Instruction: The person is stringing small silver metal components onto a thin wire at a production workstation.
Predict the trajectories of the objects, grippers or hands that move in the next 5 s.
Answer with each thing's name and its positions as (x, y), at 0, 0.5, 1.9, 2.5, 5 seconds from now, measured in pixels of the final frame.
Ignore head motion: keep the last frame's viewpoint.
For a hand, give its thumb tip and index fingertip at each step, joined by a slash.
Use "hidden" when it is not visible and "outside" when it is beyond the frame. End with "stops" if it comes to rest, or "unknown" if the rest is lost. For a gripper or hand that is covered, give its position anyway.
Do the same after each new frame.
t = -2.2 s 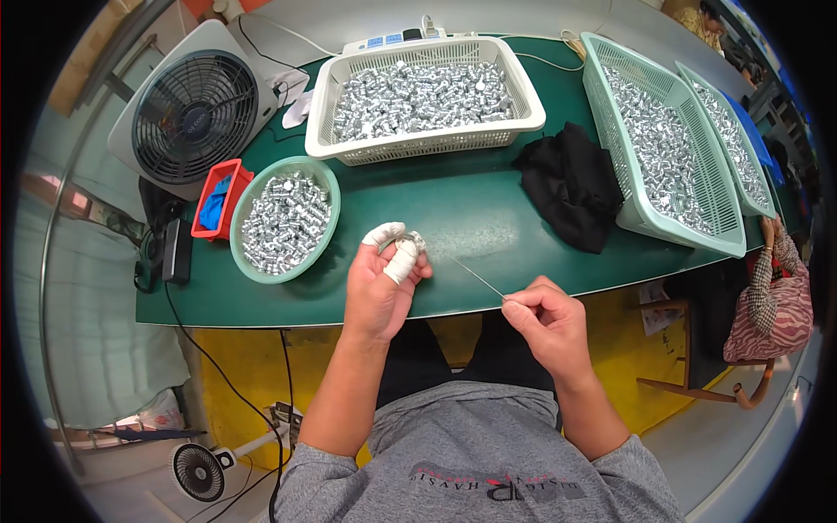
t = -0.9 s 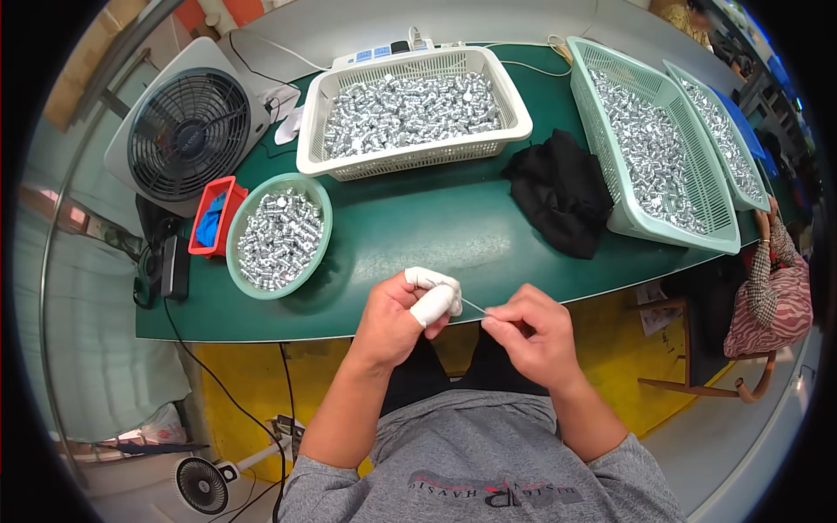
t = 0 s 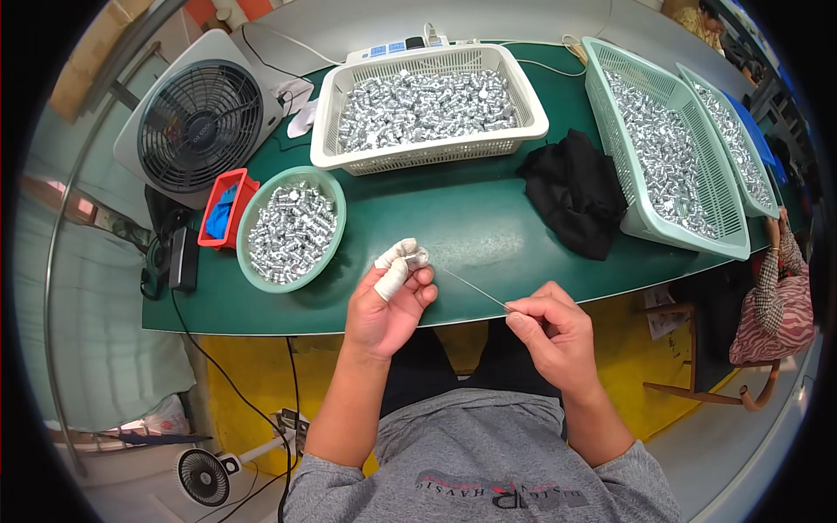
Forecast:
thin metal needle tool: (476, 289) (461, 296) (473, 296) (506, 246) (502, 232)
small silver metal component: (413, 260) (419, 268) (436, 277) hidden (432, 268)
left hand: (402, 268)/(412, 249) (406, 275)/(417, 254) (432, 286)/(437, 269) (399, 246)/(401, 235) (427, 283)/(426, 256)
right hand: (512, 320)/(511, 314) (496, 321)/(493, 312) (508, 313)/(505, 311) (535, 275)/(534, 273) (531, 263)/(530, 258)

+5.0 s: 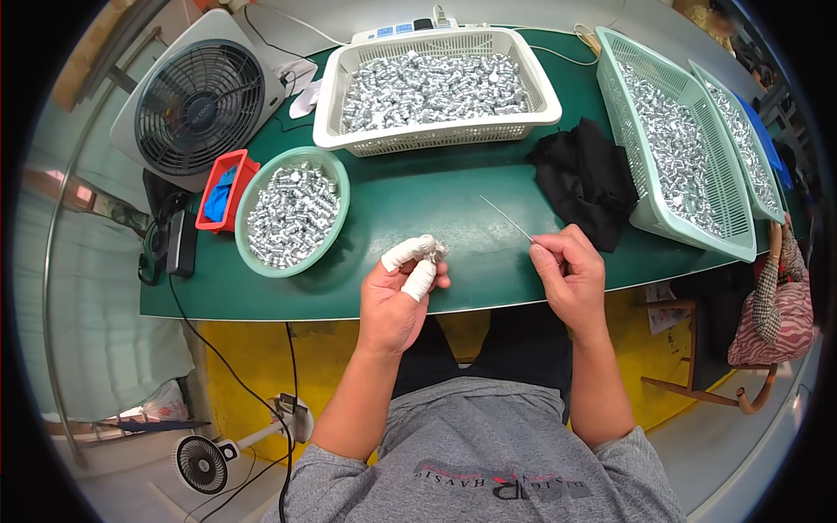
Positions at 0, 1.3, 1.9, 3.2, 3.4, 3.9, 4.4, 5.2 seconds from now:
thin metal needle tool: (507, 220) (504, 220) (488, 232) (494, 226) (498, 225) (490, 267) (472, 271) (478, 272)
small silver metal component: (434, 255) (450, 261) hidden hidden hidden hidden hidden hidden
small silver metal component: hidden hidden hidden hidden (330, 199) (426, 239) (428, 243) (435, 249)
left hand: (429, 270)/(428, 242) (450, 277)/(442, 250) (358, 98)/(342, 78) (320, 226)/(321, 213) (332, 216)/(330, 202) (420, 255)/(422, 229) (414, 256)/(424, 232) (423, 257)/(432, 240)
right hand: (536, 252)/(536, 247) (534, 253)/(534, 247) (522, 253)/(524, 242) (524, 255)/(531, 247) (530, 255)/(533, 246) (518, 293)/(514, 285) (507, 298)/(501, 290) (515, 296)/(510, 290)

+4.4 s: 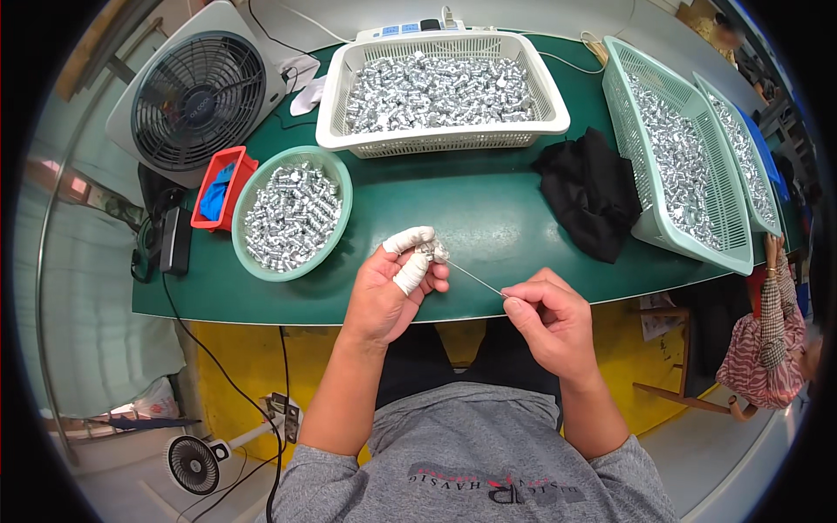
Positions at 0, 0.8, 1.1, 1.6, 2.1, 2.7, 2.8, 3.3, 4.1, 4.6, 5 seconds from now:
thin metal needle tool: (477, 278) (483, 279) (484, 281) (490, 292) (493, 300) (475, 286) (475, 289) (479, 291) (487, 308) (478, 287) (466, 294)
small silver metal component: (433, 248) (440, 254) (441, 257) (457, 279) (470, 282) (431, 257) (432, 260) (436, 265) (466, 292) (415, 251) (420, 258)
left hand: (419, 261)/(430, 237) (428, 262)/(437, 246) (428, 266)/(437, 248) (446, 285)/(452, 276) (455, 283)/(462, 271) (414, 259)/(431, 242) (415, 259)/(432, 246) (419, 259)/(438, 252) (455, 295)/(462, 284) (400, 255)/(416, 238) (400, 259)/(419, 243)
right hand: (511, 306)/(505, 298) (519, 304)/(515, 299) (521, 306)/(516, 299) (521, 306)/(520, 299) (516, 325)/(514, 321) (505, 318)/(504, 315) (503, 317)/(503, 317) (507, 315)/(507, 315) (509, 333)/(509, 327) (515, 320)/(518, 316) (499, 323)/(502, 321)

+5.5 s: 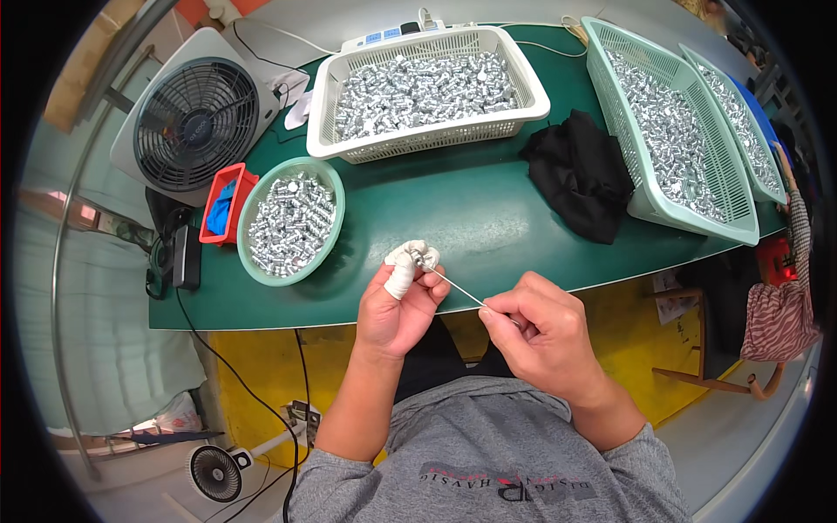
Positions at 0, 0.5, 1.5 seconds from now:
thin metal needle tool: (460, 290) (468, 289) (509, 254)
small silver metal component: (420, 259) (433, 266) (385, 232)
left hand: (402, 262)/(418, 249) (424, 276)/(427, 261) (398, 248)/(392, 233)
right hand: (490, 314)/(494, 313) (499, 311)/(498, 317) (528, 282)/(526, 280)

